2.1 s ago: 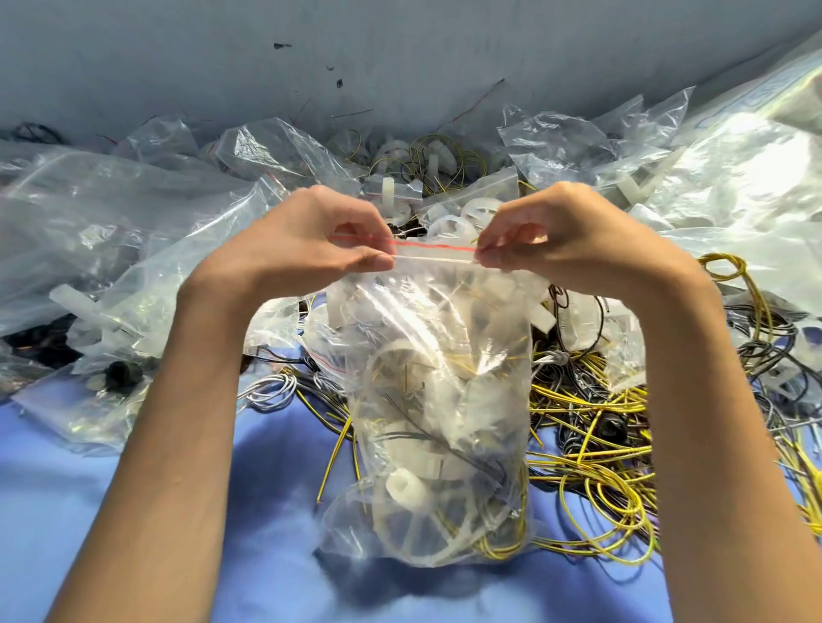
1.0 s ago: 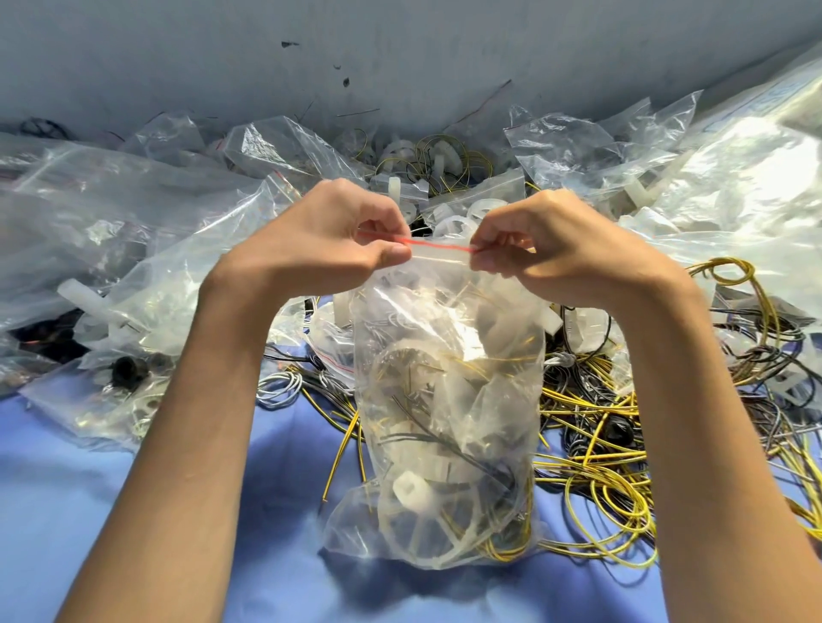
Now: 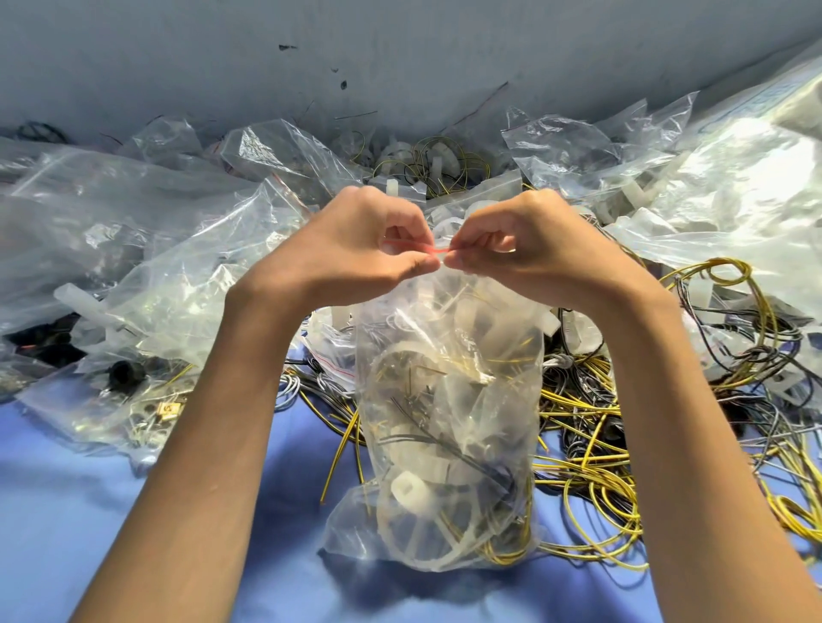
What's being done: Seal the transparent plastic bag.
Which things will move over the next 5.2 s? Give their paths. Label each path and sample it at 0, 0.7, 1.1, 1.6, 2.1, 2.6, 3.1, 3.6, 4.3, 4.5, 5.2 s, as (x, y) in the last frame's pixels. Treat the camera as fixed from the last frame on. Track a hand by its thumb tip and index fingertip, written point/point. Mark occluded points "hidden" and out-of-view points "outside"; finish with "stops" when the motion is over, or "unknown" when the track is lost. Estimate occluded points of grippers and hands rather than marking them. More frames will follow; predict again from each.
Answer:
filled transparent zip bag: (447, 409) (448, 408) (452, 409) (446, 405) (445, 405) (443, 407) (443, 406) (439, 406) (446, 409) (446, 408) (445, 378)
left hand: (441, 265)/(442, 256) (445, 257)/(449, 254) (440, 261)/(449, 258) (413, 258)/(429, 246) (396, 250)/(414, 241) (391, 265)/(406, 238) (377, 265)/(389, 243) (370, 270)/(375, 247) (438, 268)/(436, 271) (449, 267)/(452, 269) (426, 319)/(400, 296)
right hand: (442, 255)/(446, 260) (441, 254)/(438, 259) (471, 257)/(454, 262) (473, 263)/(458, 253) (491, 256)/(472, 256) (485, 268)/(483, 270) (504, 273)/(501, 271) (509, 266)/(507, 262) (461, 263)/(460, 266) (448, 261)/(450, 267) (470, 213)/(471, 240)

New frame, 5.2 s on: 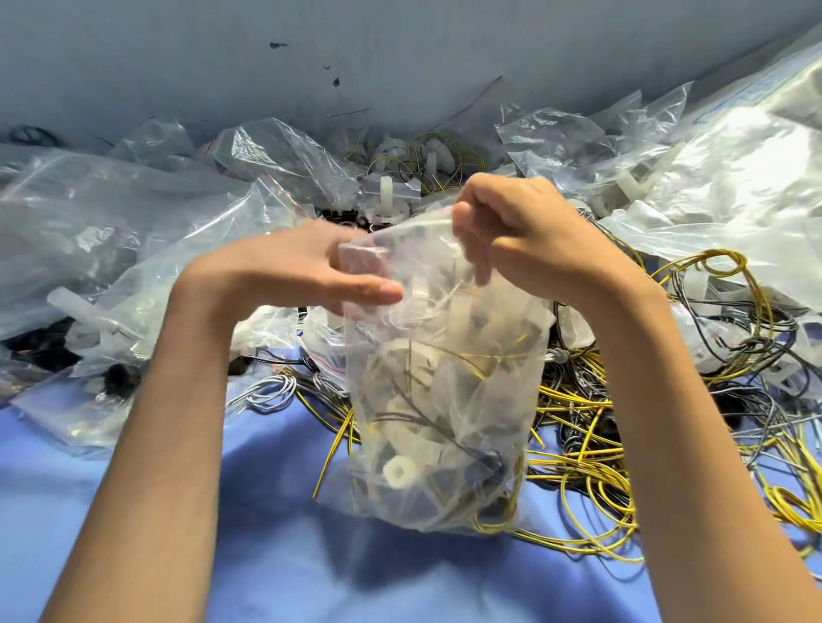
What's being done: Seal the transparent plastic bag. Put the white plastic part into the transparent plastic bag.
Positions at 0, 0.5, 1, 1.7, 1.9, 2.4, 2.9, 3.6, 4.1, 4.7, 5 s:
filled transparent zip bag: (439, 375) (390, 370) (241, 380) (248, 390) stops
transparent zip bag with red strip: (205, 238) (205, 238) (205, 238) (205, 238) (205, 238) (220, 260) (235, 271) hidden hidden hidden hidden
left hand: (418, 317)/(393, 294) (409, 300)/(356, 276) (237, 316)/(227, 299) (357, 326)/(371, 325) (347, 271)/(346, 259) (284, 293)/(259, 272) (303, 309)/(296, 313) (443, 248)/(444, 245) (468, 350)/(432, 345) (451, 339)/(437, 337) (466, 366)/(441, 353)
right hand: (461, 209)/(463, 236) (443, 208)/(462, 239) (482, 226)/(488, 240) (496, 304)/(489, 272) (498, 292)/(499, 277) (497, 283)/(500, 280) (493, 283)/(497, 282) (459, 195)/(445, 168) (447, 289)/(425, 289) (442, 294)/(440, 282) (445, 312)/(434, 304)

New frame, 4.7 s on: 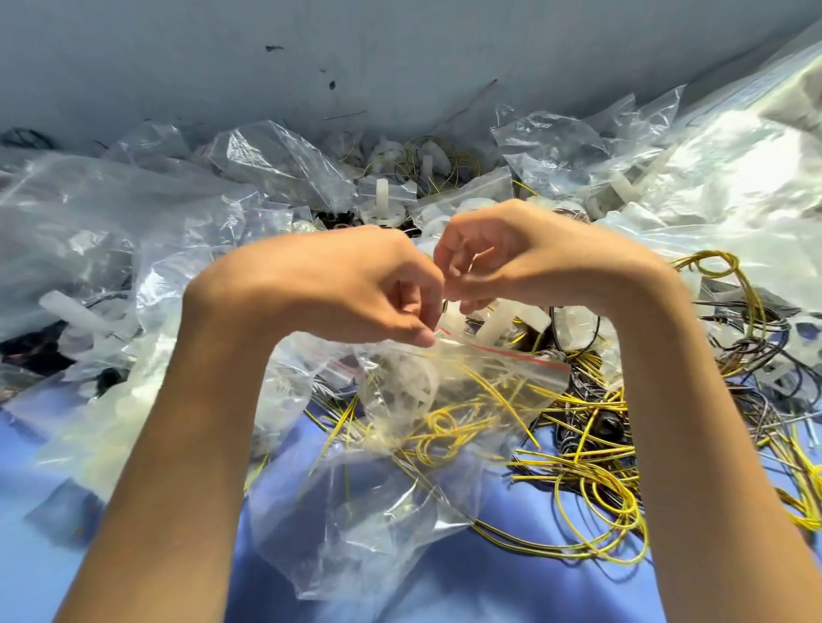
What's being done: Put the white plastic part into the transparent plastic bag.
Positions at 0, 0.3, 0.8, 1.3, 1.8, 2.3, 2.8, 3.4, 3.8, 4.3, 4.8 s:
transparent zip bag with red strip: (392, 450) (406, 456) (354, 446) (309, 433) (348, 437) (378, 405) (365, 393) (377, 394) (374, 370) (386, 395) (380, 396)
white plastic spoked wheel: (501, 319) (501, 319) (501, 319) (501, 319) (489, 238) (466, 233) (468, 259) (337, 467) (337, 459) stops
looped black cable: (564, 322) (564, 322) (564, 322) (564, 322) (564, 322) (564, 322) (564, 322) (564, 322) (564, 322) (564, 322) (566, 297)
left hand: (446, 341)/(432, 339) (461, 367)/(437, 355) (441, 295)/(387, 280) (341, 287)/(384, 294) (387, 284)/(408, 303) (400, 257)/(427, 268) (393, 234)/(407, 246) (386, 228)/(392, 238) (335, 184)/(353, 212) (421, 276)/(395, 275) (401, 296)/(378, 297)
right hand: (438, 296)/(436, 284) (440, 314)/(430, 306) (444, 320)/(442, 313) (481, 310)/(488, 272) (501, 209)/(505, 213) (447, 206)/(457, 186) (506, 285)/(469, 256) (460, 274)/(434, 287) (457, 228)/(454, 290) (476, 223)/(490, 247) (554, 293)/(543, 256)

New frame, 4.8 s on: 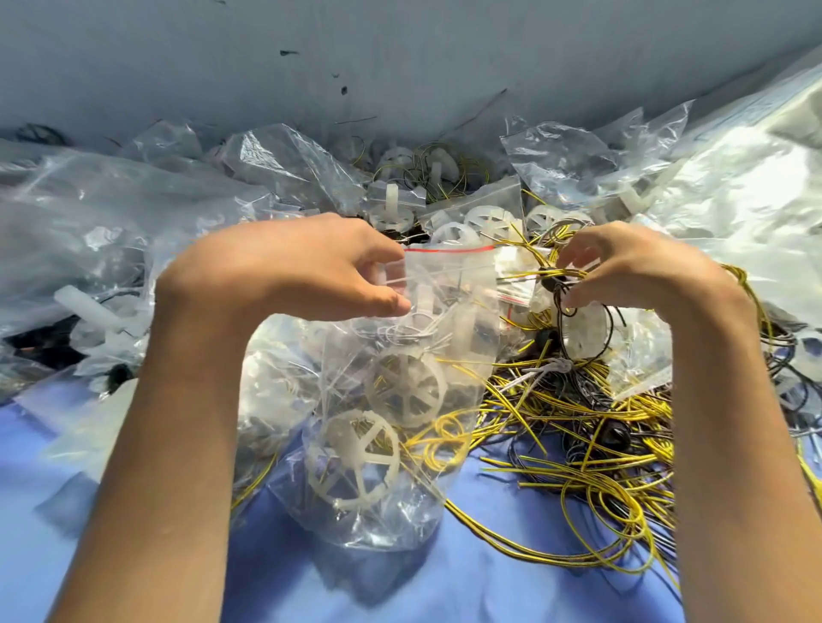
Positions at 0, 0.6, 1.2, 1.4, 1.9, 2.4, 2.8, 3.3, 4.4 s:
transparent zip bag with red strip: (398, 398) (401, 399) (398, 400) (400, 406) (378, 396) (377, 397) (386, 393) (400, 404) (409, 403)
white plastic spoked wheel: (587, 326) (546, 260) (520, 274) (512, 273) (457, 251) (459, 256) (493, 225) (450, 204) (467, 361)
looped black cable: (578, 306) (546, 244) (516, 255) (510, 257) (539, 260) (540, 291) stops
left hand: (416, 300)/(392, 301) (430, 301)/(410, 301) (495, 218)/(458, 249) (483, 234)/(460, 259) (435, 224)/(415, 249) (431, 219)/(416, 241) (442, 228)/(409, 266) (444, 250)/(444, 263) (455, 242)/(458, 240)
right hand: (563, 301)/(553, 265) (550, 233)/(540, 193) (518, 248)/(501, 222) (513, 249)/(501, 225) (545, 243)/(530, 230) (485, 262)/(464, 250) (509, 216)/(505, 220) (462, 186)/(465, 203) (448, 293)/(427, 296)

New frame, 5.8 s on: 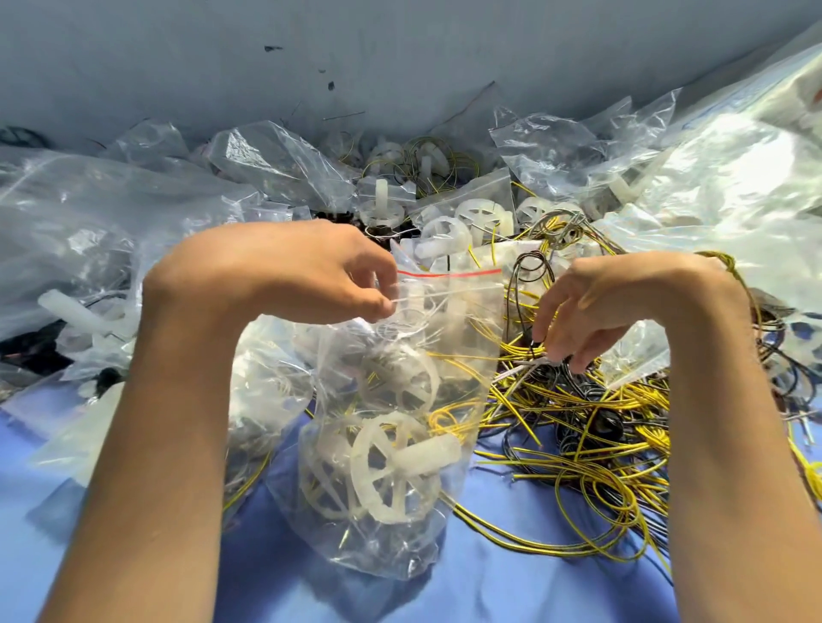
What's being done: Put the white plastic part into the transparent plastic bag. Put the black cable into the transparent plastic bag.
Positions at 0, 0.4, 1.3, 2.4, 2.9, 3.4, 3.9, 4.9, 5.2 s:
transparent zip bag with red strip: (396, 417) (394, 418) (402, 417) (408, 417) (413, 417) (409, 414) (410, 415) (419, 416) (424, 419)
knotted light grey cable: (537, 364) (526, 346) (541, 200) (514, 185) (449, 153) (463, 150) (439, 142) (462, 260) (438, 323)
left hand: (403, 308)/(395, 316) (402, 305)/(396, 311) (420, 298)/(412, 299) (491, 224)/(470, 234) (416, 181)/(424, 205) (457, 180)/(451, 198) (441, 178)/(462, 177) (448, 286)/(453, 300) (473, 289)/(482, 299)
right hand: (548, 365)/(533, 351) (535, 350)/(524, 338) (542, 167)/(540, 203) (463, 205)/(441, 177) (507, 141)/(489, 169) (510, 155)/(509, 195) (449, 185)/(451, 204) (458, 269)/(448, 263) (457, 311)/(444, 300)

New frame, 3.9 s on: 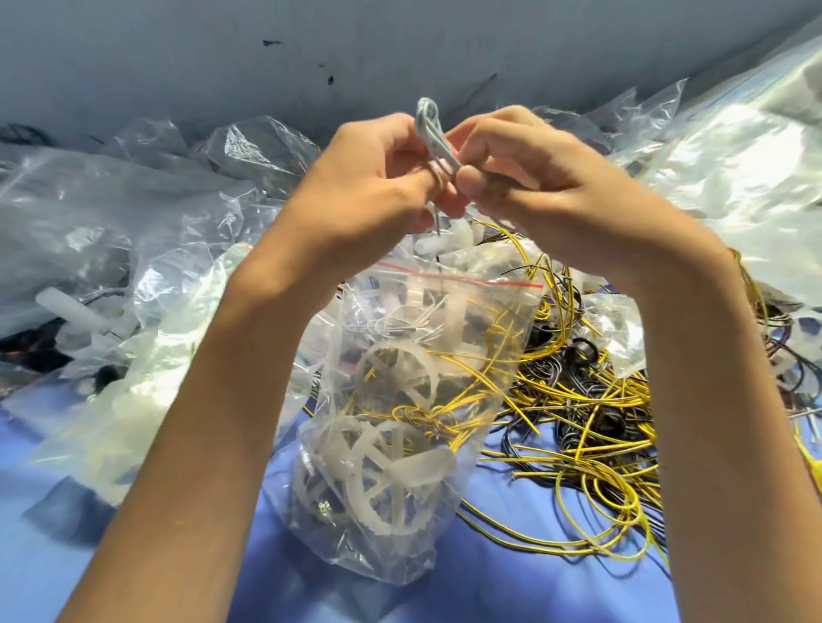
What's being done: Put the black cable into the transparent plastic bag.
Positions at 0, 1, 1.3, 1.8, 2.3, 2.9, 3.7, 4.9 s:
transparent zip bag with red strip: (408, 414) (417, 414) (422, 417) (427, 419) (424, 414) (423, 419) (412, 418) (414, 418)
knotted light grey cable: (433, 132) (459, 255) (431, 321) (420, 389) (414, 399) (404, 432) (392, 444) (395, 441)
left hand: (439, 171)/(460, 170) (446, 282)/(452, 296) (472, 285)/(481, 295) (484, 292)/(481, 301) (481, 295)/(471, 299) (495, 293)/(488, 298) (447, 284)/(429, 295) (453, 285)/(439, 293)
right hand: (446, 179)/(449, 198) (457, 265)/(447, 259) (455, 307)/(442, 296) (447, 309)/(425, 300) (466, 275)/(450, 276) (424, 321)/(436, 326) (551, 319)/(538, 286) (626, 254)/(599, 235)

